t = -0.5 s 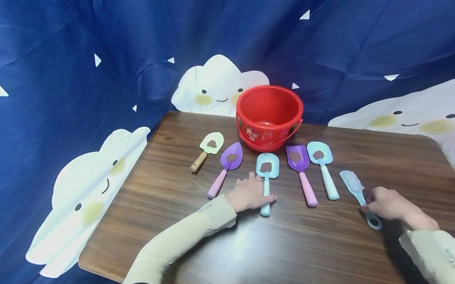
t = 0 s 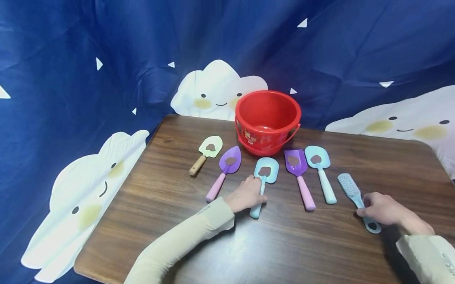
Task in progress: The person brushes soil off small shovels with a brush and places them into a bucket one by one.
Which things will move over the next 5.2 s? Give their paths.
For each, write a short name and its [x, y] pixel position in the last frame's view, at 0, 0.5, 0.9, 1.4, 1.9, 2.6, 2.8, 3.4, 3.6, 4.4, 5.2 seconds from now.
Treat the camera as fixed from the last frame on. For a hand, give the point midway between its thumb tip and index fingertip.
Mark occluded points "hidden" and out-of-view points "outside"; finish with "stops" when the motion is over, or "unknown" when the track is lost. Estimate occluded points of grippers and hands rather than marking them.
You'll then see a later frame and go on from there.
light blue toy shovel: [263, 183] [259, 180] [253, 181] [248, 179] [248, 174] [255, 166] [258, 169] [257, 172] [256, 172] [255, 172] [255, 177]
blue scrub brush: [360, 204] [374, 195] [381, 180] [381, 159] [372, 136] [321, 131] [313, 134] [288, 156] [286, 160] [281, 167] [282, 165]
left hand: [267, 196] [264, 189] [258, 192] [257, 193] [258, 190] [268, 179] [271, 182] [268, 187] [269, 189] [265, 190] [265, 191]
right hand: [365, 209] [379, 202] [387, 190] [386, 168] [376, 141] [328, 135] [318, 137] [296, 160] [293, 164] [287, 172] [289, 167]

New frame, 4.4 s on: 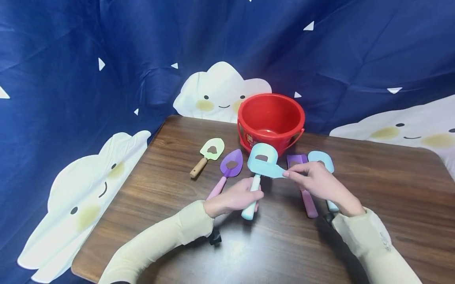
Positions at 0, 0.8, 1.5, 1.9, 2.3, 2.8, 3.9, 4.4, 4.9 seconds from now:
blue scrub brush: [283, 173] [285, 170] [285, 169] [293, 163] [282, 176] [282, 169] [290, 162] [281, 171] [284, 166]
right hand: [290, 178] [291, 173] [292, 170] [298, 170] [290, 182] [291, 174] [298, 172] [291, 177] [294, 173]

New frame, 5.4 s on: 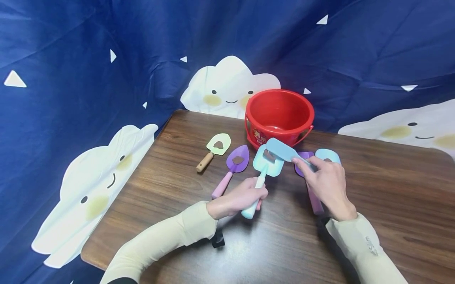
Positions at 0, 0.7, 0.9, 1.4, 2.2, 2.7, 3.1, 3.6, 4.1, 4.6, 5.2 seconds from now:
light blue toy shovel: [262, 178] [260, 178] [259, 180] [257, 184] [256, 187] [257, 187] [263, 187] [262, 183] [263, 184] [266, 188] [261, 184]
blue scrub brush: [296, 158] [285, 169] [286, 169] [291, 163] [283, 174] [282, 177] [292, 164] [285, 173] [286, 170] [296, 160] [296, 173]
left hand: [269, 196] [268, 194] [267, 196] [265, 200] [265, 205] [266, 203] [271, 204] [273, 200] [275, 199] [277, 203] [272, 201]
right hand: [307, 167] [294, 175] [296, 175] [300, 169] [291, 179] [288, 183] [300, 170] [294, 179] [297, 179] [303, 164] [306, 181]

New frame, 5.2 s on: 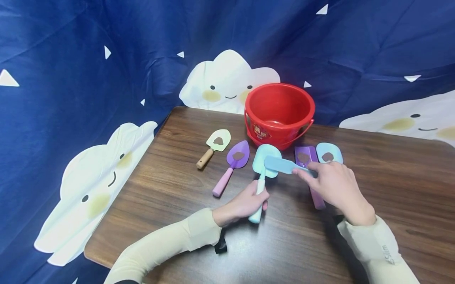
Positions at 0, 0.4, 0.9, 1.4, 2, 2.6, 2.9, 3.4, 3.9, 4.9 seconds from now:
blue scrub brush: [296, 168] [301, 158] [299, 159] [296, 167] [297, 158] [290, 164] [296, 158] [310, 151] [287, 168] [298, 154]
right hand: [307, 175] [311, 165] [308, 167] [305, 172] [306, 167] [300, 171] [305, 162] [320, 162] [299, 177] [309, 164]

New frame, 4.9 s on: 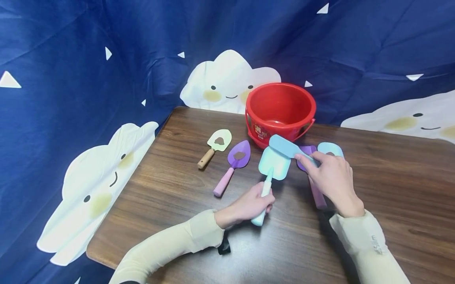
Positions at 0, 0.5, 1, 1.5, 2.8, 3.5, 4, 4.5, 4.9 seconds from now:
blue scrub brush: [299, 154] [289, 165] [292, 162] [299, 153] [298, 154] [286, 169] [289, 165] [299, 154] [308, 151]
right hand: [310, 164] [302, 174] [300, 169] [309, 164] [308, 163] [296, 177] [301, 174] [309, 164] [318, 162]

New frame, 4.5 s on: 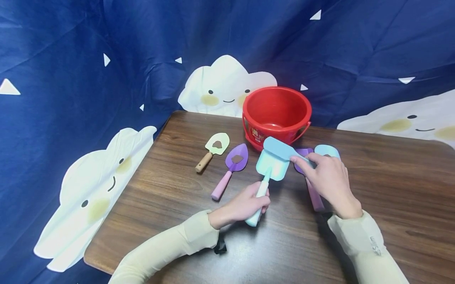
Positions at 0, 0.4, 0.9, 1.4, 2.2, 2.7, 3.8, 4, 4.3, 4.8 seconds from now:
light blue toy shovel: [265, 181] [263, 182] [262, 178] [262, 177] [258, 181] [259, 181] [260, 183] [260, 183] stops
blue scrub brush: [295, 156] [304, 153] [313, 152] [312, 151] [285, 175] [286, 168] [299, 157] [303, 152] [292, 164] [293, 164]
left hand: [273, 200] [271, 199] [269, 187] [269, 186] [269, 191] [270, 194] [270, 197] [270, 197] [270, 197] [267, 199]
right hand: [305, 166] [314, 164] [325, 164] [326, 165] [296, 183] [297, 177] [308, 167] [313, 165] [300, 172] [301, 172]

